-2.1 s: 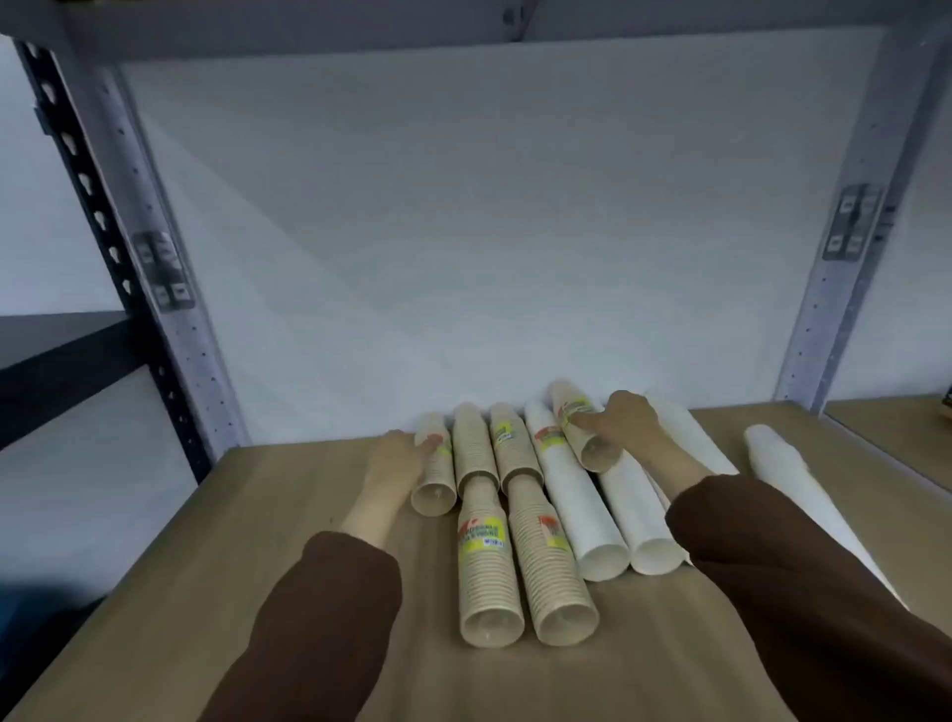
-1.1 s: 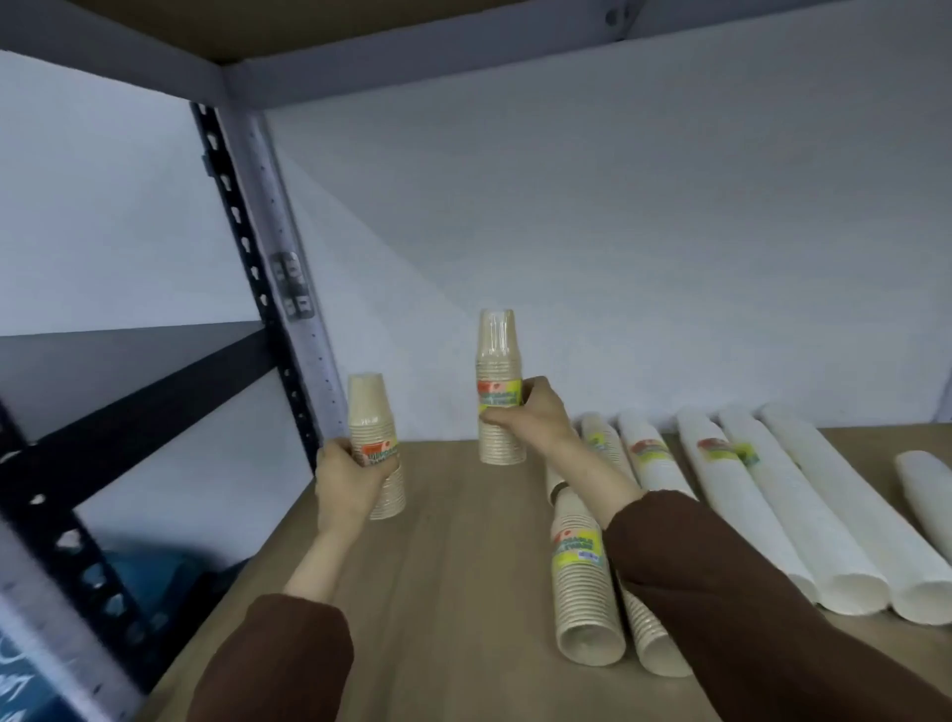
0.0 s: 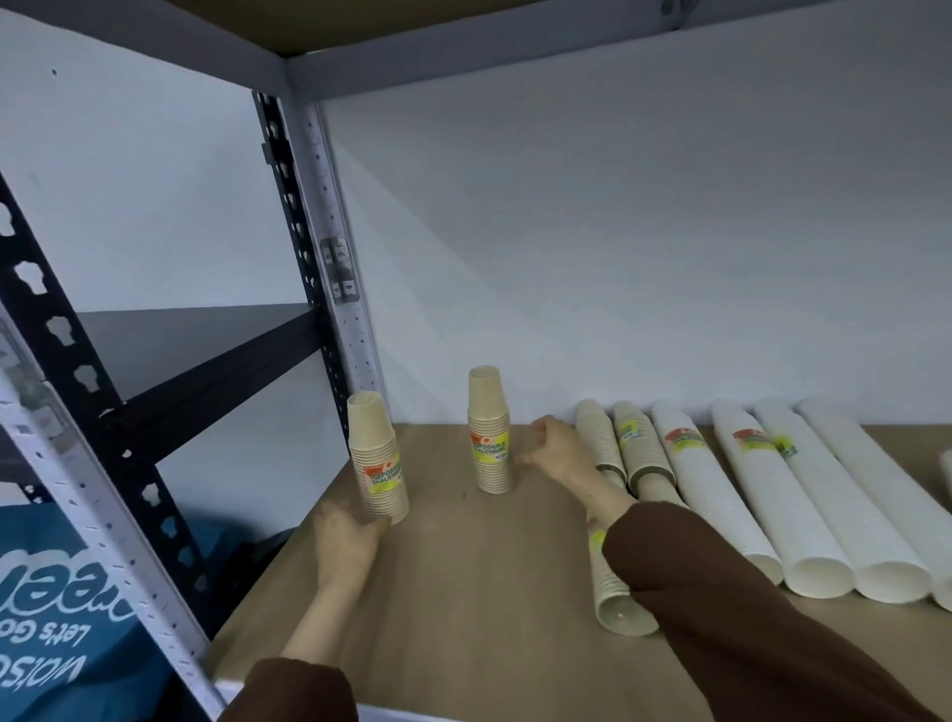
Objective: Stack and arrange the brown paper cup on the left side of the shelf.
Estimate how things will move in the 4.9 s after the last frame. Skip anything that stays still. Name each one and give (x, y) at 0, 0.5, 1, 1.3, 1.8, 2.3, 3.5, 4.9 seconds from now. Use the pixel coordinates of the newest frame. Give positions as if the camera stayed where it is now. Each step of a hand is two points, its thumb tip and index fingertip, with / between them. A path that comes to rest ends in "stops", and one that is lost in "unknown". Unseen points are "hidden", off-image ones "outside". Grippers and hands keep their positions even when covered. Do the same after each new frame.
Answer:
stack of brown paper cups: (598, 438) (598, 438) (598, 441) (592, 431) (563, 403) (564, 415) (555, 415) (555, 415)
stack of brown paper cups: (641, 445) (635, 444) (637, 447) (633, 448) (623, 390) (623, 412) (634, 408) (634, 408)
stack of brown paper cups: (614, 573) (614, 573) (614, 573) (614, 573) (614, 573) (614, 573) (566, 577) (523, 491)
stack of brown paper cups: (659, 490) (659, 490) (659, 490) (659, 490) (659, 490) (659, 490) (674, 565) (630, 493)
left hand: (389, 522)/(345, 508) (551, 483)/(550, 494) (617, 428)/(586, 438) (607, 426)/(582, 436) (581, 420)/(542, 402) (583, 444)/(544, 415) (581, 545)/(531, 529) (534, 536)/(495, 496)
right hand: (514, 459)/(534, 427) (622, 439)/(639, 429) (627, 429)/(632, 428) (616, 432)/(627, 422) (609, 411)/(630, 402) (606, 447)/(642, 424) (660, 536)/(673, 500) (611, 539)/(657, 490)

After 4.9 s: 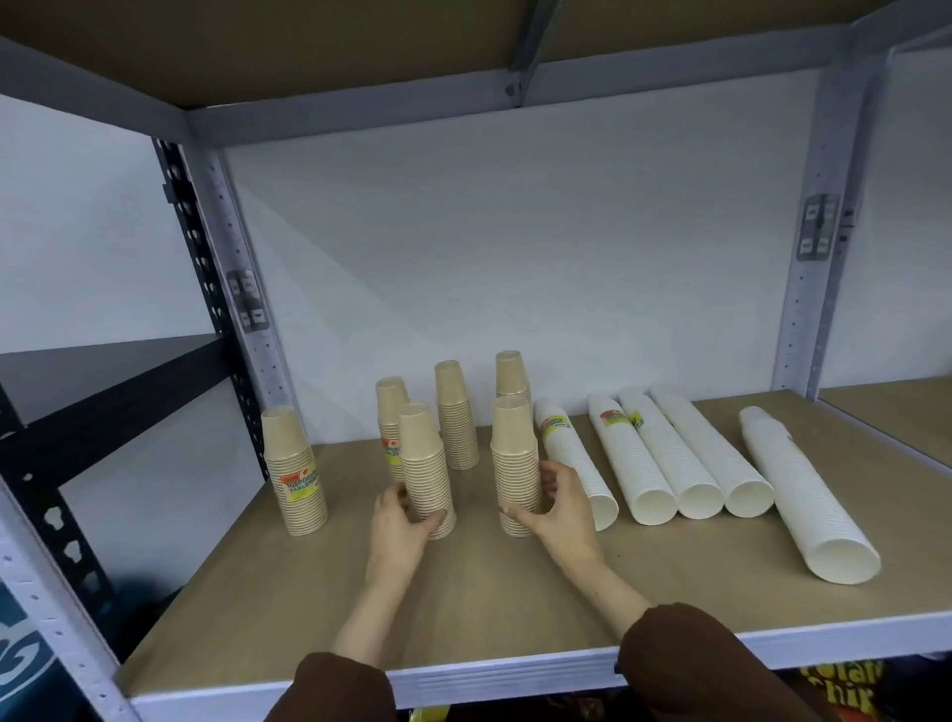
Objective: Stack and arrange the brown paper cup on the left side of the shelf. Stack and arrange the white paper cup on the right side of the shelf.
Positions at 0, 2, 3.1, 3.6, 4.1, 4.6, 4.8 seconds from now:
tall stack of white paper cups: (574, 463) (580, 476) (570, 370) stops
tall stack of white paper cups: (631, 459) (631, 459) (631, 459) (631, 459) (630, 463) (638, 454) (644, 416)
tall stack of white paper cups: (669, 454) (669, 454) (669, 454) (669, 454) (673, 455) (684, 450) (697, 428)
tall stack of white paper cups: (711, 451) (713, 453) (713, 351) stops
left hand: (441, 514)/(406, 488) (608, 440)/(578, 441) (594, 393)/(551, 380) (587, 420)/(550, 400) (647, 436)/(605, 456) (659, 449)/(629, 457) (666, 441)/(630, 428)
right hand: (502, 504)/(536, 460) (680, 434)/(694, 431) (694, 378)/(727, 363) (694, 405)/(723, 404) (653, 441)/(688, 446) (664, 452)/(682, 446) (678, 451)/(689, 442)

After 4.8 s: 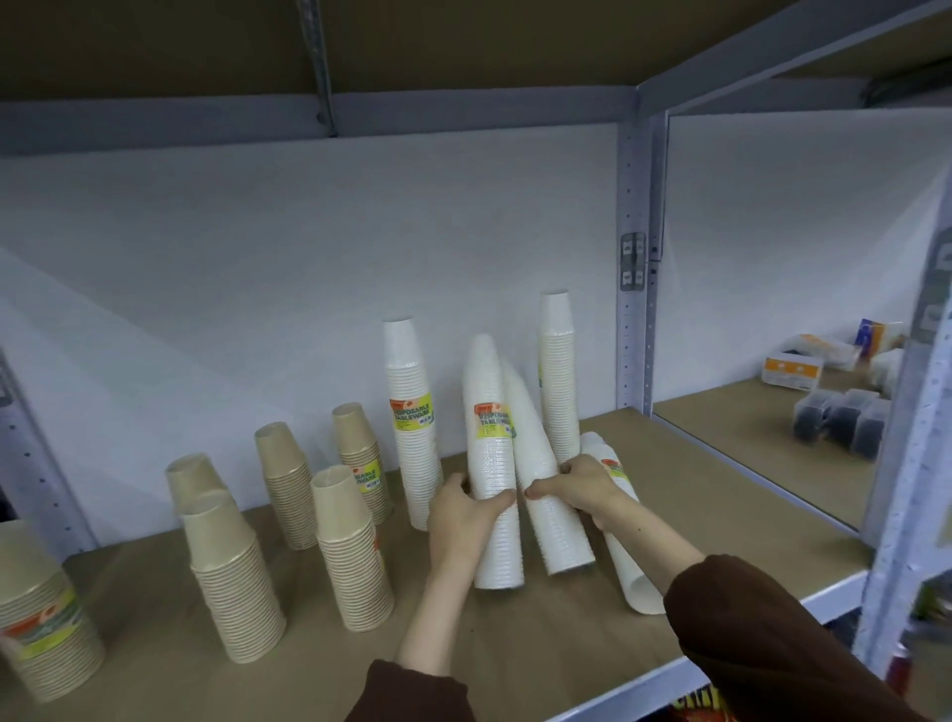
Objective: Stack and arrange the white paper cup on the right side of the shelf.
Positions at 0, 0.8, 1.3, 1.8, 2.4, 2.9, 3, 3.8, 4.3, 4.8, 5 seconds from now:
tall stack of white paper cups: (492, 462) (444, 464) stops
tall stack of white paper cups: (541, 469) (520, 441) stops
tall stack of white paper cups: (623, 524) (623, 524) (623, 524) (623, 524) (623, 524) (628, 527) (630, 526) (691, 429) (692, 417) stops
left hand: (512, 489)/(480, 476) (474, 508)/(422, 486) (475, 515)/(418, 492) (457, 588)/(428, 568) (473, 604)/(457, 598) (593, 564)/(581, 551) (598, 555)/(589, 542) (602, 556)/(594, 545) stops
right hand: (526, 496)/(537, 483) (506, 503)/(538, 462) (502, 506)/(534, 461) (536, 553)/(546, 548) (548, 538)/(554, 533) (615, 501)/(647, 499) (613, 499)/(643, 506) (675, 454)/(689, 448) (671, 456)/(712, 436) (667, 456)/(715, 435) (701, 448)/(735, 423)

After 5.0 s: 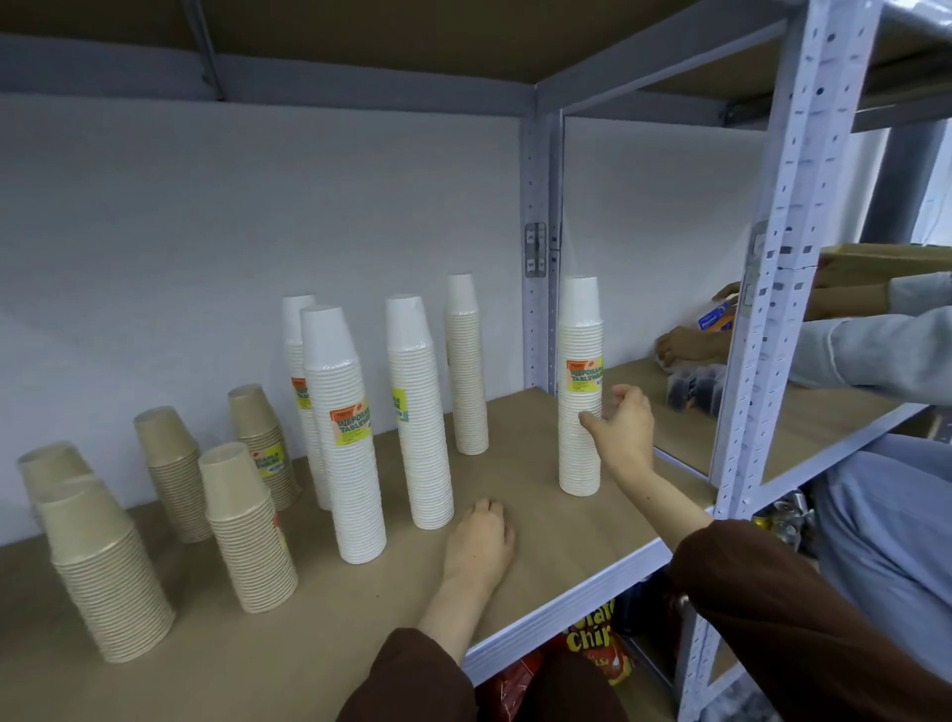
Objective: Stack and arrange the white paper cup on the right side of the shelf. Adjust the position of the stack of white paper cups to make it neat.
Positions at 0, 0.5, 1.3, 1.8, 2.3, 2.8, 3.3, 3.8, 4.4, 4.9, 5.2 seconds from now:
tall stack of white paper cups: (419, 411) (419, 411) (419, 411) (429, 412) (438, 407) (440, 404) (438, 395) stops
tall stack of white paper cups: (466, 365) (466, 365) (470, 365) (467, 368) (468, 371) (467, 370) (462, 364) (430, 357) stops
left hand: (500, 515)/(497, 510) (509, 409)/(511, 393) (396, 308)/(411, 283) (421, 304)/(422, 287) (439, 309)/(433, 288) (439, 306)/(437, 288) (412, 288)/(413, 274) (276, 301)/(281, 294) (143, 362)/(151, 355) (51, 481)/(81, 450) (58, 504)/(91, 470)
right hand: (585, 412)/(613, 390) (523, 350)/(527, 336) (452, 285)/(456, 261) (472, 288)/(470, 276) (456, 288)/(450, 269) (459, 289)/(452, 273) (454, 270)/(452, 259) (400, 254)/(393, 247) (274, 263)/(269, 259) (189, 396)/(184, 389) (171, 412)/(172, 398)

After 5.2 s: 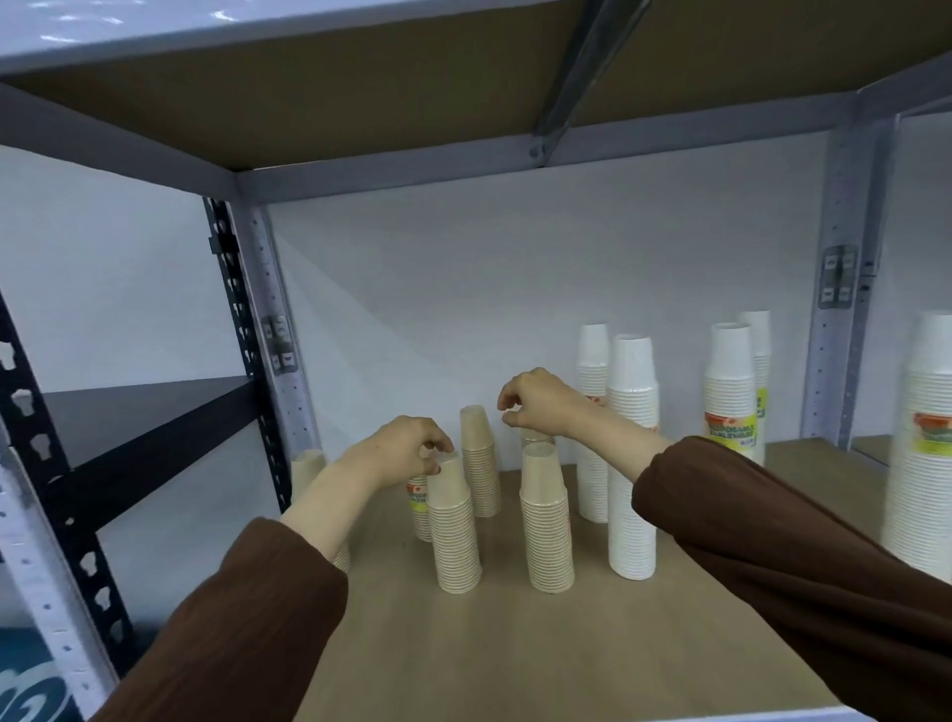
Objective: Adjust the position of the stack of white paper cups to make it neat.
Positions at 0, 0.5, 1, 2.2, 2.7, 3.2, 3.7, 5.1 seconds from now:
left hand: (436, 465)/(449, 445) (437, 468)/(454, 447) (440, 466)/(449, 450) (450, 469)/(452, 451) (385, 460)/(391, 455) (391, 530)/(397, 523) (404, 582)/(397, 564) (405, 582)/(401, 573)
right hand: (503, 411)/(498, 400) (476, 407)/(471, 390) (466, 421)/(463, 410) (483, 422)/(469, 412) (482, 411)/(478, 404) (510, 421)/(505, 413) (528, 456)/(520, 428) (515, 462)/(551, 452)

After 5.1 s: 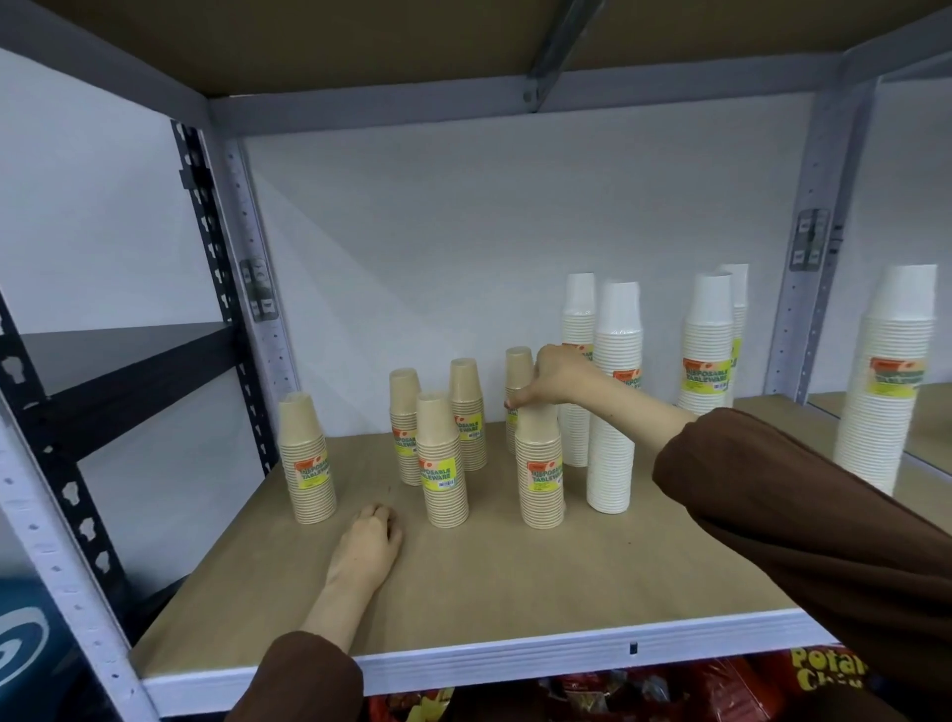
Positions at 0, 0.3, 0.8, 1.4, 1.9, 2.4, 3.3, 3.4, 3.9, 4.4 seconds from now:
tall stack of white paper cups: (577, 371) (577, 371) (577, 371) (577, 371) (577, 371) (578, 367) (601, 389) stops
tall stack of white paper cups: (614, 397) (614, 397) (614, 397) (614, 397) (614, 397) (616, 400) (648, 391) stops
left hand: (393, 520)/(388, 513) (392, 521)/(388, 514) (385, 514)/(383, 508) (461, 314)/(454, 297) (582, 284)/(553, 266) (590, 301)/(560, 289) (611, 311)/(582, 302) (611, 310)/(581, 301) (616, 316)/(578, 307) (617, 317)/(577, 299)
right hand: (505, 402)/(541, 391) (515, 407)/(539, 400) (518, 375)/(548, 390) (607, 270)/(624, 251) (621, 304)/(651, 277) (603, 320)/(621, 309) (625, 315)/(674, 312) (624, 313)/(671, 311) (620, 318)/(665, 317) (621, 319)/(654, 318)

